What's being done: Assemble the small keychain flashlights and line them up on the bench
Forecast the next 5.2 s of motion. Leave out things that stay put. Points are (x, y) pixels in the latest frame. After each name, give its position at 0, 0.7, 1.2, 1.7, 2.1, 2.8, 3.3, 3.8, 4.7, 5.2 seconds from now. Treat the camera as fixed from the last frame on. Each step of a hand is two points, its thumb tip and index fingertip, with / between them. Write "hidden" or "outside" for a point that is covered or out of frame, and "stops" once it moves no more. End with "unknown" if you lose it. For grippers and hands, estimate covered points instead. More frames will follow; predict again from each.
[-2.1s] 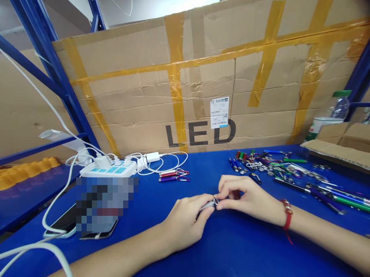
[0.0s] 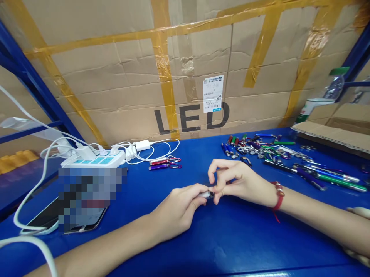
silver keychain flashlight: (203, 195) (199, 191) (196, 190) (196, 189) (195, 188) (196, 189) (196, 188) (197, 190) (196, 191) (196, 188)
small metal key ring: (211, 193) (208, 187) (206, 185) hidden hidden (206, 184) stops
left hand: (205, 196)/(216, 199) (202, 191)/(211, 193) (202, 191)/(211, 187) (203, 192)/(214, 179) (201, 190)/(213, 183) (201, 191)/(209, 181) (201, 191)/(208, 188) (202, 192)/(208, 186) (203, 194)/(207, 184) (200, 190)/(209, 186)
right hand: (212, 195)/(218, 201) (203, 197)/(218, 195) (202, 188)/(218, 192) (201, 185)/(217, 189) (202, 182)/(218, 188) (201, 179)/(212, 185) (201, 183)/(211, 188) (200, 182)/(210, 189) (201, 178)/(208, 187) (201, 182)/(210, 188)

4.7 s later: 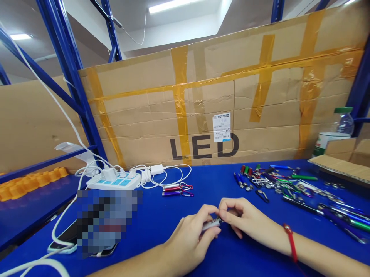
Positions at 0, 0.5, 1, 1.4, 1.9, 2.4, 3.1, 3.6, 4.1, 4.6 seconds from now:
silver keychain flashlight: (210, 225) (210, 220) (210, 217) (209, 216) (207, 215) (213, 220) (210, 218) (215, 230) (214, 227) (207, 219)
small metal key ring: (220, 220) (219, 217) (217, 217) (217, 212) (218, 212) (222, 218) (219, 216) (222, 229) (222, 226) (218, 215)
left hand: (217, 229)/(222, 217) (214, 224)/(224, 220) (212, 218)/(222, 217) (212, 218)/(220, 211) (211, 216)/(217, 204) (217, 222)/(227, 217) (214, 218)/(223, 219) (216, 231)/(222, 237) (215, 227)/(218, 238) (214, 220)/(214, 226)
right hand: (215, 210)/(223, 222) (215, 215)/(224, 223) (215, 218)/(223, 222) (215, 212)/(221, 217) (220, 214)/(222, 215) (221, 221)/(224, 221) (224, 219)/(222, 221) (227, 228)/(229, 237) (220, 230)/(230, 234) (217, 223)/(226, 222)

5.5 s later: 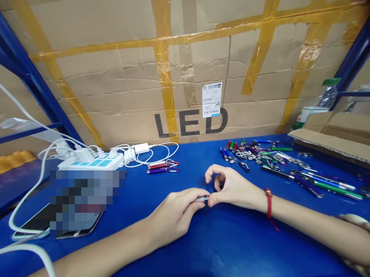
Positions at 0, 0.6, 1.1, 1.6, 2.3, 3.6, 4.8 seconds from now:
silver keychain flashlight: (201, 199) (195, 193) (199, 193) (194, 194) (196, 190) (193, 191) (194, 194)
small metal key ring: (208, 198) (200, 191) (203, 193) (202, 192) stops
left hand: (202, 202)/(214, 198) (194, 189)/(198, 204) (199, 191)/(202, 204) (201, 197)/(207, 198) (197, 191)/(206, 193) (199, 194)/(208, 183) (199, 196)/(210, 190)
right hand: (203, 208)/(208, 185) (208, 191)/(201, 187) (208, 196)/(200, 191) (207, 195)/(200, 192) (205, 189)/(196, 187) (201, 189)/(207, 192) (201, 196)/(207, 195)

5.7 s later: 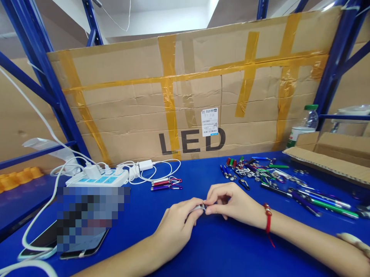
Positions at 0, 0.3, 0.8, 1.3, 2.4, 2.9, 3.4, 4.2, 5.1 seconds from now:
silver keychain flashlight: (198, 208) (198, 209) (197, 211) (201, 216) (197, 211) (195, 206) (198, 215) (200, 215) (195, 209)
small metal key ring: (204, 207) (204, 208) (204, 207) (207, 214) hidden (201, 202) (206, 212) (205, 212) (203, 204)
left hand: (199, 208)/(209, 209) (200, 209)/(210, 210) (201, 213)/(204, 216) (202, 218)/(205, 224) (201, 213)/(210, 206) (196, 209)/(203, 207) (201, 216)/(204, 219) (199, 215)/(201, 223) (199, 209)/(202, 211)
right hand: (204, 212)/(209, 211) (204, 213)/(208, 214) (205, 210)/(206, 213) (206, 211)/(210, 223) (200, 209)/(217, 215) (204, 206)/(200, 199) (204, 210)/(210, 221) (200, 217)/(218, 219) (203, 211)/(207, 206)

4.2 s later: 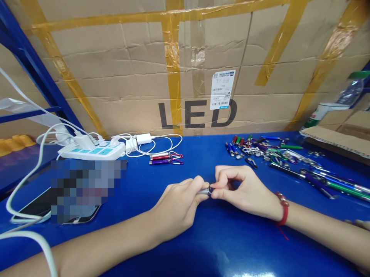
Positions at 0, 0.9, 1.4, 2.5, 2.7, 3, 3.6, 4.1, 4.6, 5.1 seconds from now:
silver keychain flashlight: (203, 192) (201, 185) (201, 182) (190, 176) (183, 170) (186, 176) (190, 178) (193, 182) (197, 180) (202, 186)
small metal key ring: (210, 189) (212, 182) (211, 177) (200, 168) (187, 160) (188, 160) (193, 165) (198, 170) (203, 174) (207, 177)
silver carabiner clip: hidden hidden hidden (232, 139) (213, 158) (205, 178) (205, 188) (206, 188) (212, 165) (208, 169)
left hand: (203, 192)/(204, 200) (203, 185)/(205, 188) (206, 182)/(207, 179) (199, 172)/(199, 179) (191, 164)/(189, 178) (205, 177)/(194, 179) (203, 176)/(195, 185) (206, 180)/(198, 190) (203, 176)/(200, 189) (209, 186)/(206, 191)
right hand: (206, 196)/(225, 197) (209, 189)/(211, 183) (208, 175)/(208, 176) (233, 139)/(231, 142) (215, 158)/(210, 159) (206, 179)/(196, 174) (206, 190)/(200, 188) (209, 187)/(205, 190) (216, 170)/(206, 164) (213, 178)/(199, 165)

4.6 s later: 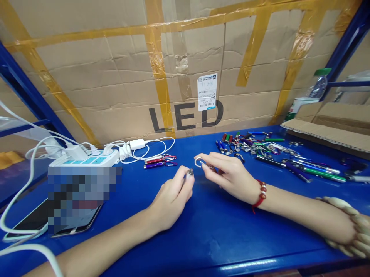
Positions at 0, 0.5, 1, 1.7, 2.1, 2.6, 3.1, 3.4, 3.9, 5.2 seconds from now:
silver keychain flashlight: (186, 178) (191, 183) (187, 178) (178, 178) (167, 174) (155, 168) stops
small metal key ring: (191, 172) (196, 175) (192, 171) (184, 177) (179, 174) (172, 170) (166, 167) stops
silver carabiner clip: (199, 162) (194, 167) (192, 166) (192, 177) (174, 171) (174, 169) stops
left hand: (192, 174)/(192, 186) (199, 182)/(197, 188) (195, 176)/(192, 186) (179, 179)/(182, 177) (155, 170)/(162, 166) (179, 175)/(185, 172) (193, 188)/(193, 192) stops
right hand: (204, 167)/(194, 162) (201, 174)/(187, 164) (199, 173)/(187, 163) (200, 180)/(189, 174) (203, 183)/(192, 180) (202, 184)/(192, 181) (202, 184)/(192, 184) (202, 185)/(193, 185) (203, 173)/(202, 157) (210, 164)/(218, 149)

